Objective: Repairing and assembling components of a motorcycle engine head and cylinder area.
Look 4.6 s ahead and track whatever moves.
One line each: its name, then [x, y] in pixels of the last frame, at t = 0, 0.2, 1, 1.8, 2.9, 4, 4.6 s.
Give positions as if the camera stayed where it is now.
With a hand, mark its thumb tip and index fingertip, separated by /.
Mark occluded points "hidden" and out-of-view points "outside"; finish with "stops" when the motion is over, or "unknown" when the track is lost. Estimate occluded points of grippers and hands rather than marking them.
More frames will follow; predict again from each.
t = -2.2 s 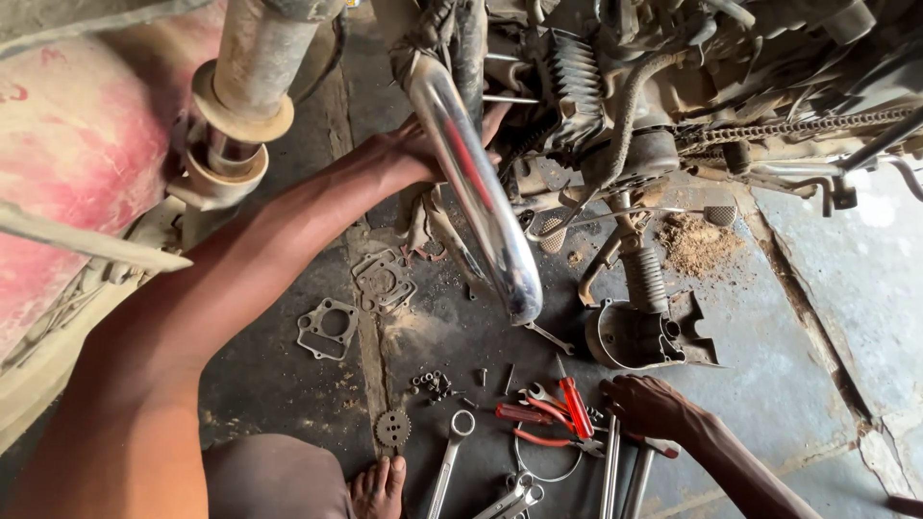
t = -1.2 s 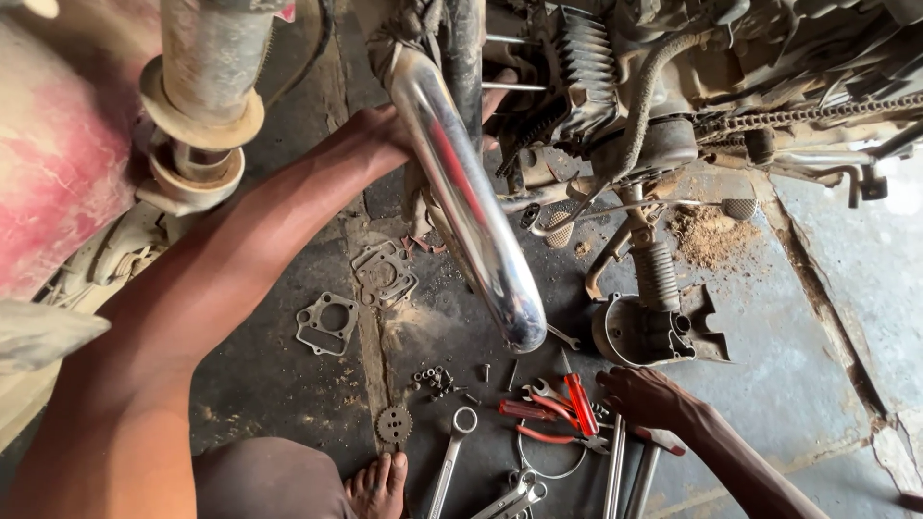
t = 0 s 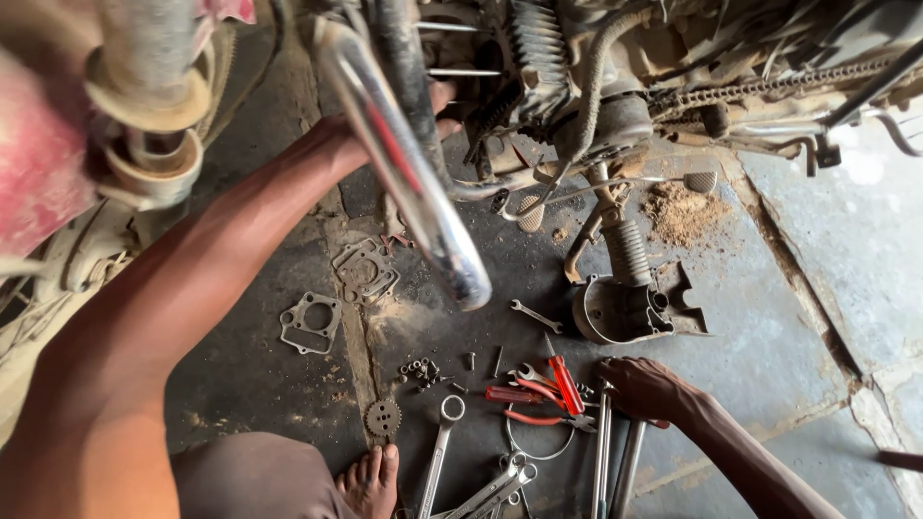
dirty grey-brown rag: [397, 209] [468, 115] [459, 115] [394, 166] [404, 214] [459, 143] [414, 215]
left hand: [414, 90]/[404, 91] [451, 134]/[438, 137] [462, 126]/[454, 92] [429, 86]/[448, 103] [406, 148]/[414, 137] [437, 91]/[488, 106] [443, 170]/[461, 105]
right hand: [607, 394]/[603, 373] [602, 394]/[596, 376] [601, 392]/[594, 375] [617, 374]/[605, 353] [626, 375]/[618, 351] [618, 372]/[609, 348] [616, 366]/[608, 343]

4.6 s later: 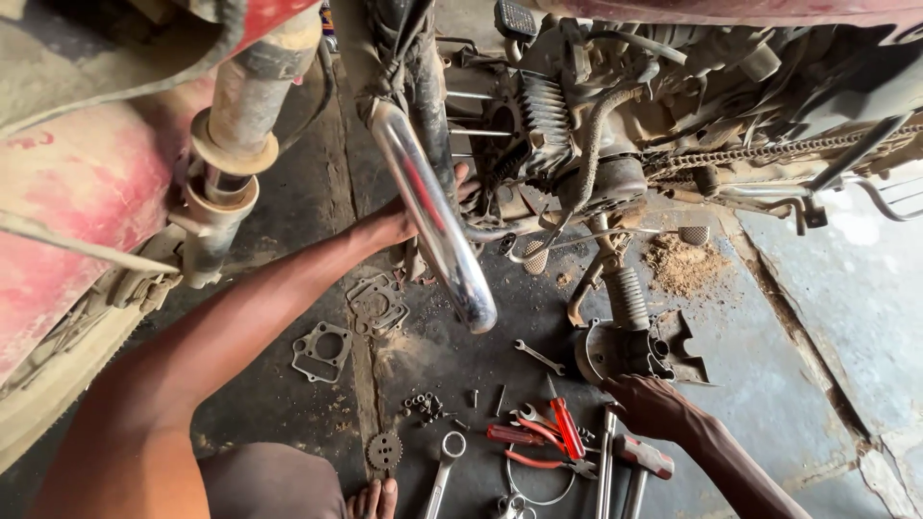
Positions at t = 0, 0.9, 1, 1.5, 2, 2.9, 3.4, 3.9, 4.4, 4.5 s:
dirty grey-brown rag: [417, 257] [416, 249] [419, 251] [409, 249] [407, 247] [403, 236] [409, 239] [414, 238] [468, 165] [469, 166]
left hand: [444, 217]/[463, 160] [465, 216]/[472, 181] [465, 217]/[475, 190] [450, 202]/[442, 195] [452, 187]/[437, 192] [446, 185]/[436, 195] [458, 198]/[463, 192] [434, 204]/[435, 201] [450, 203]/[465, 172] [453, 203]/[465, 157]
right hand: [610, 409]/[603, 385] [618, 416]/[609, 392] [619, 417]/[608, 392] [619, 422]/[611, 399] [619, 424]/[611, 401] [626, 431]/[619, 408] [617, 428]/[610, 406] [625, 433]/[616, 411] stops

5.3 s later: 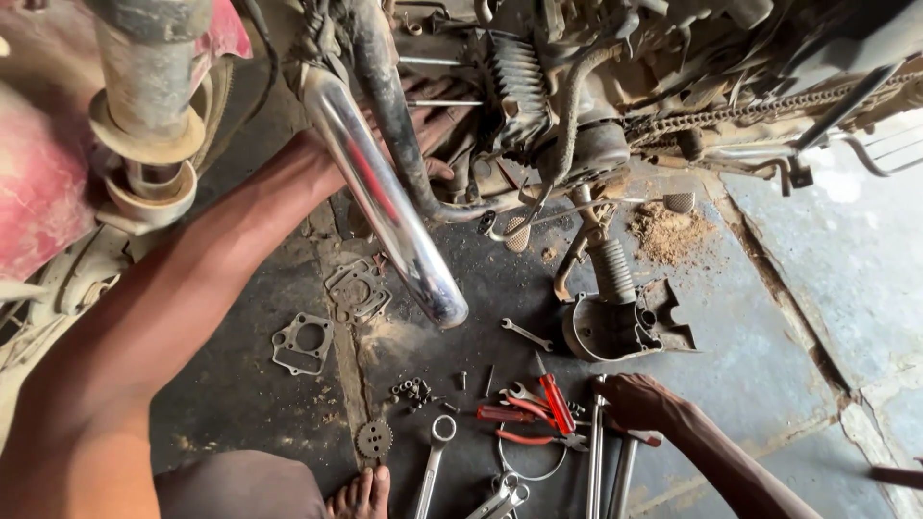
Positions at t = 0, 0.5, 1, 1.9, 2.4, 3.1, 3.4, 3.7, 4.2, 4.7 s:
dirty grey-brown rag: [459, 151] [459, 149] [455, 148] [463, 153] [456, 148] [473, 164] [467, 169] [450, 174] [443, 177] [441, 180]
left hand: [362, 87]/[439, 101] [384, 111]/[442, 108] [373, 90]/[440, 116] [398, 76]/[443, 89] [422, 151]/[437, 129] [429, 141]/[454, 117] [403, 105]/[440, 122] [410, 114]/[416, 128] [389, 92]/[380, 118] [422, 174]/[452, 146]
right hand: [608, 410]/[596, 392] [598, 409]/[595, 395] [603, 410]/[594, 393] [601, 411]/[595, 395] [605, 414]/[600, 396] [587, 401]/[583, 384] [593, 402]/[595, 390] [591, 406]/[590, 391] [607, 407]/[589, 386] [602, 413]/[593, 394]

